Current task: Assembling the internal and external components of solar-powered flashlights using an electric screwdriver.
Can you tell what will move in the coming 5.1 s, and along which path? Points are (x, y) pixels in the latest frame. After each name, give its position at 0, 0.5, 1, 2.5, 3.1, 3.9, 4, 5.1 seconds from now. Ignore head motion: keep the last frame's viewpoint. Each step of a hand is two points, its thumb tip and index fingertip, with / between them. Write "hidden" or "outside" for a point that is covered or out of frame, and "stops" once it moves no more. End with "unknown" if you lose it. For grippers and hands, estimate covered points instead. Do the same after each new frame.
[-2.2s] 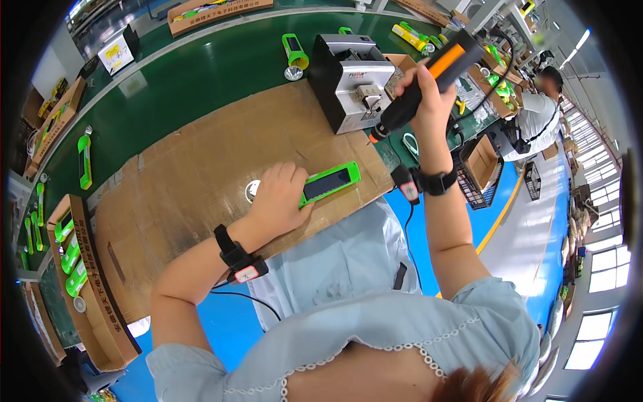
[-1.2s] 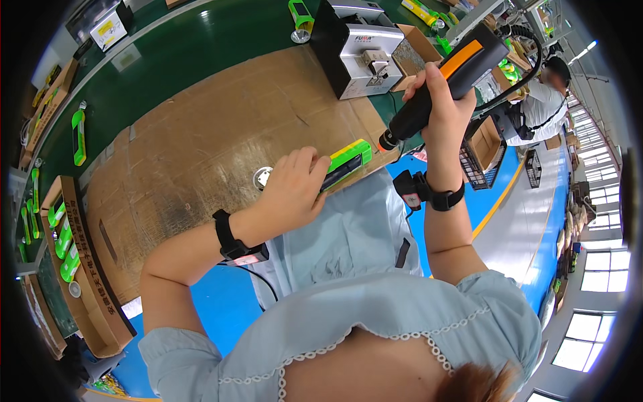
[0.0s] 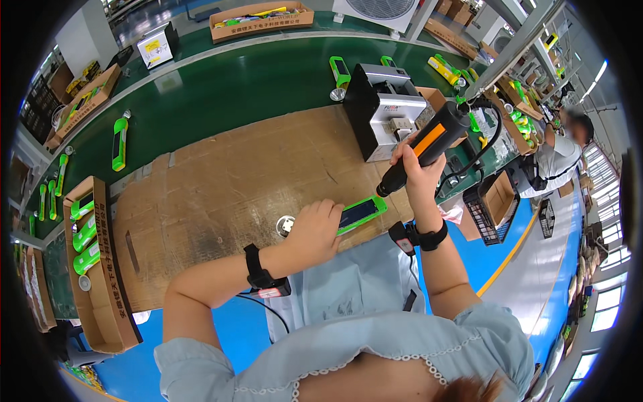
black and orange electric screwdriver: (426, 145) (471, 99) (443, 98) (383, 171) (455, 89) (403, 149) (399, 149) (367, 137)
green solar flashlight: (344, 219) (339, 212) (339, 204) stops
left hand: (337, 235)/(342, 208) (336, 228)/(331, 206) (335, 218)/(332, 193) (337, 217)/(331, 187) (338, 218)/(336, 186) (336, 215)/(335, 182) (338, 216)/(335, 182) (340, 213)/(323, 178)
right hand: (401, 147)/(410, 137) (461, 81)/(470, 87) (431, 87)/(435, 88) (358, 182)/(372, 154) (451, 71)/(459, 77) (395, 137)/(401, 119) (389, 138)/(396, 120) (344, 138)/(353, 126)

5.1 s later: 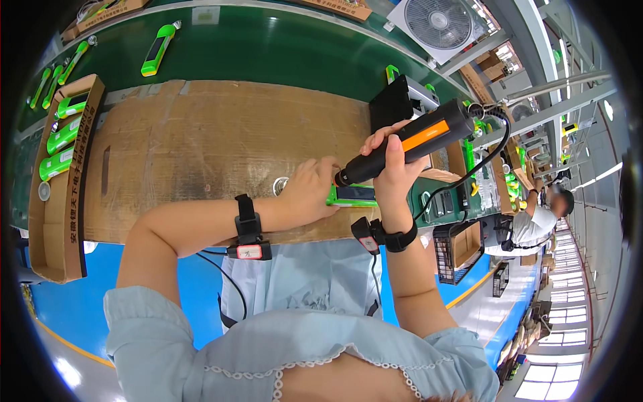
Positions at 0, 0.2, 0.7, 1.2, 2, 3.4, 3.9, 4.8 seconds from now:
black and orange electric screwdriver: (406, 144) (407, 147) (459, 199) (454, 216) (479, 142) (431, 181) (473, 175) (464, 132)
green solar flashlight: (339, 194) (340, 195) (323, 182) (338, 57) stops
green solar flashlight: (158, 50) (158, 50) (158, 50) (158, 50) (284, 175) (346, 212) (344, 214) (349, 218)
left hand: (337, 204)/(336, 165) (338, 204)/(339, 169) (299, 195)/(302, 179) (256, 48)/(246, 41) (268, 205)/(261, 176) (351, 209)/(350, 187) (350, 210)/(345, 187) (349, 216)/(344, 192)
right hand: (387, 135)/(397, 128) (390, 140)/(398, 131) (470, 200)/(469, 175) (448, 217)/(452, 200) (471, 128)/(479, 129) (406, 179)/(420, 171) (461, 159)/(468, 157) (460, 118)/(460, 121)

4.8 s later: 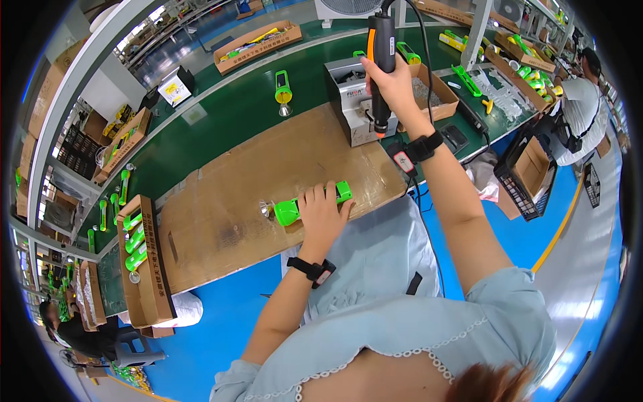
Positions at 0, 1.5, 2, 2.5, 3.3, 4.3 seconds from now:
black and orange electric screwdriver: (381, 68) (370, 108) (399, 61) (374, 100) (346, 117) (451, 85)
left hand: (350, 201)/(332, 184) (351, 201)/(333, 183) (352, 201)/(334, 183) (351, 201)/(334, 183) (351, 199)/(334, 182) (386, 153)/(384, 145)
right hand: (361, 63)/(372, 62) (347, 108)/(354, 101) (378, 50)/(393, 52) (352, 94)/(360, 95) (323, 129)/(332, 122) (424, 87)/(433, 81)

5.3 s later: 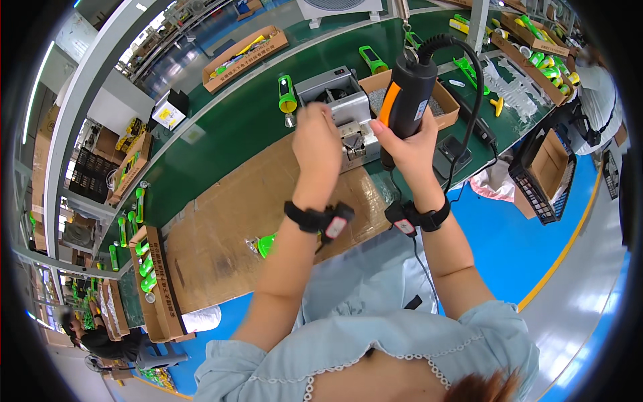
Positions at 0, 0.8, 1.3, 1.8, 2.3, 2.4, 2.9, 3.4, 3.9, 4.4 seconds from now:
black and orange electric screwdriver: (405, 104) (353, 85) (293, 214) (290, 206) (288, 202) (287, 201) (353, 136) (361, 80) (312, 168) (283, 190)
green solar flashlight: (281, 241) (287, 238) (289, 245) (287, 246) (287, 247) (287, 246) (294, 244) (292, 252) (288, 250) (286, 251)
left hand: (331, 117)/(328, 115) (294, 250)/(278, 232) (316, 237)/(299, 223) (319, 235)/(301, 220) (320, 237)/(300, 223) (320, 236)/(300, 222) (311, 242)/(299, 221) (304, 253)/(299, 230) (310, 244)/(296, 228) (308, 244)/(298, 226)
right hand: (366, 126)/(388, 98) (325, 90)/(342, 83) (273, 223)/(278, 181) (270, 212)/(275, 188) (270, 210)/(275, 193) (269, 210)/(273, 194) (324, 110)/(340, 96) (332, 70)/(353, 62) (288, 160)/(296, 141) (262, 191)/(270, 175)

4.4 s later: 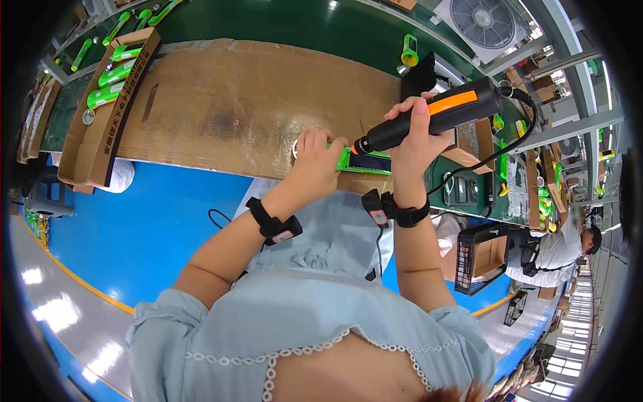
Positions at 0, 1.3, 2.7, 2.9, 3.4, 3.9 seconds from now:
black and orange electric screwdriver: (430, 117) (425, 118) (410, 93) (397, 85) (415, 97) (412, 77)
left hand: (336, 167)/(347, 144) (340, 181)/(347, 159) (349, 168)/(344, 140) (347, 168)/(338, 141) (338, 164)/(340, 141) (333, 170)/(341, 143)
right hand: (417, 100)/(421, 94) (417, 104)/(418, 98) (385, 85)/(389, 81) (366, 83)/(376, 78) (417, 94)/(422, 73) (399, 72)/(415, 58)

